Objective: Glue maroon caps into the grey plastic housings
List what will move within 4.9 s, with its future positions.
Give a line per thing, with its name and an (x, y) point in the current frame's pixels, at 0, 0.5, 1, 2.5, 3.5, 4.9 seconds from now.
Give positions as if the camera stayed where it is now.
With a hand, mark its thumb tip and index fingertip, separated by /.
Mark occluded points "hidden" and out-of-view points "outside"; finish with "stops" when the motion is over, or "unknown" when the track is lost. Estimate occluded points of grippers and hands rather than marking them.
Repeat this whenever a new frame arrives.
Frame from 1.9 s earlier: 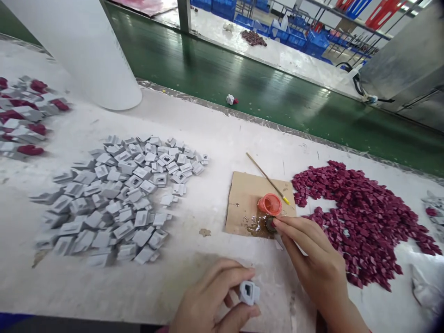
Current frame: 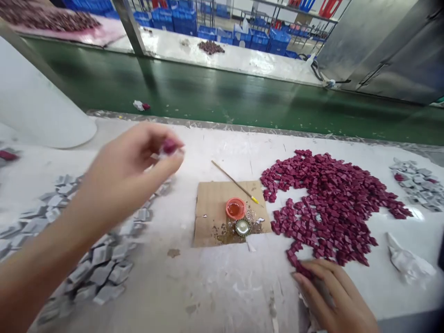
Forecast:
grey plastic housing: hidden (225, 114) (94, 95) stops
grey plastic housing: hidden hidden (165, 195) hidden (202, 287) (225, 108)
maroon cap: (302, 269) hidden hidden (259, 225) (234, 285) hidden

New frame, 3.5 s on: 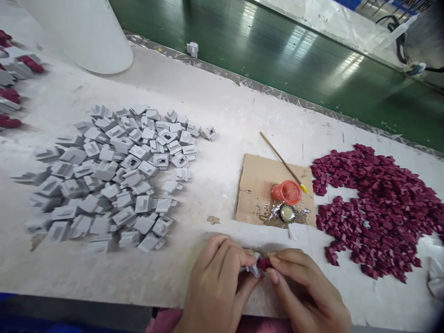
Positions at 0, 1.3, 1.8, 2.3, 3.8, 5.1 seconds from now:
grey plastic housing: (253, 265) (350, 45) stops
grey plastic housing: hidden hidden (250, 215) (257, 286) (258, 268) (297, 81)
maroon cap: hidden hidden (367, 247) (308, 222) (267, 264) (314, 67)
left hand: (253, 265)/(252, 273) (276, 103)/(271, 92) (262, 221)/(265, 204) (245, 289)/(266, 280) (258, 269)/(266, 254) (318, 79)/(314, 72)

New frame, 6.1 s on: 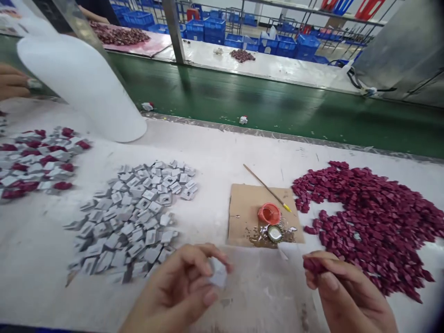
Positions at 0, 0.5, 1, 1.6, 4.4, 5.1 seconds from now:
grey plastic housing: (217, 273) (222, 291) (229, 297) (233, 280) (186, 100) (186, 100)
maroon cap: (313, 265) (300, 251) (279, 233) (265, 280) (189, 105) (189, 105)
grey plastic housing: hidden hidden hidden hidden (244, 297) (237, 284)
maroon cap: hidden hidden hidden hidden (321, 270) (268, 252)
left hand: (212, 285)/(205, 285) (230, 319)/(224, 295) (247, 308)/(244, 301) (242, 290)/(247, 284) (237, 306)/(246, 290) (243, 290)/(248, 279)
right hand: (327, 279)/(327, 269) (306, 256)/(302, 244) (294, 241)/(276, 233) (274, 282)/(268, 275) (322, 271)/(316, 257) (285, 263)/(278, 253)

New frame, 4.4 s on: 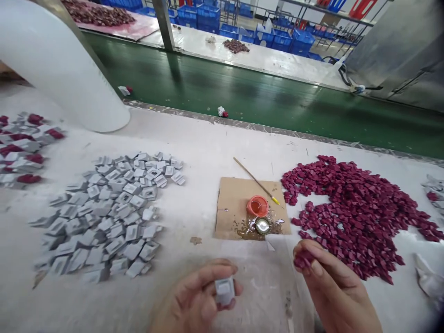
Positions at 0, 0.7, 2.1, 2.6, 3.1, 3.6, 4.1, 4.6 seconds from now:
grey plastic housing: (225, 290) (220, 277) (252, 124) (261, 104) stops
maroon cap: (304, 260) (252, 244) (260, 121) (266, 102) stops
grey plastic housing: hidden hidden hidden hidden (202, 196) (227, 296) (227, 273) (225, 275)
maroon cap: hidden hidden (317, 239) (311, 241) (303, 244) (261, 226) (251, 270) (231, 271)
left hand: (220, 300)/(230, 282) (229, 283)/(234, 272) (251, 136)/(258, 125) (238, 124)/(236, 118) (196, 206)/(206, 198) (233, 321)/(236, 286) (228, 274)/(236, 271) (231, 274)/(237, 271)
right hand: (306, 261)/(300, 248) (271, 255)/(264, 245) (314, 250)/(313, 240) unknown

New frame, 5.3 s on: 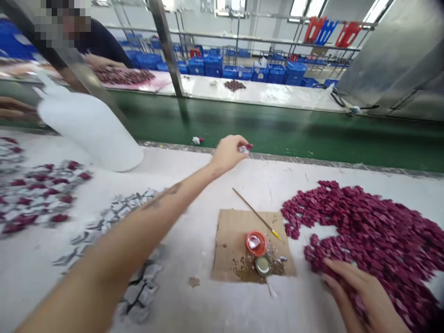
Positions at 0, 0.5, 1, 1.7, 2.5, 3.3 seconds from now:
maroon cap: hidden hidden (311, 302) (262, 262) outside (222, 332)
left hand: (248, 153)/(248, 146) (221, 169)/(219, 161) (181, 199)/(189, 197) outside (233, 331)/outside (228, 331)/outside

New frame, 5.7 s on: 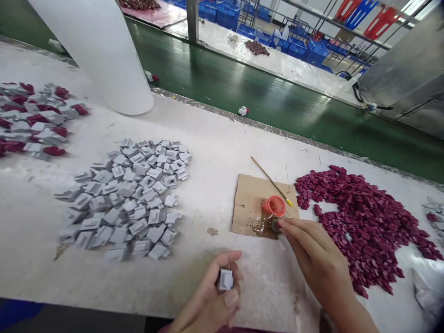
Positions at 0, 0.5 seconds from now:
grey plastic housing: (225, 279) (244, 289)
left hand: (233, 288)/(238, 258) (253, 306)/(254, 279)

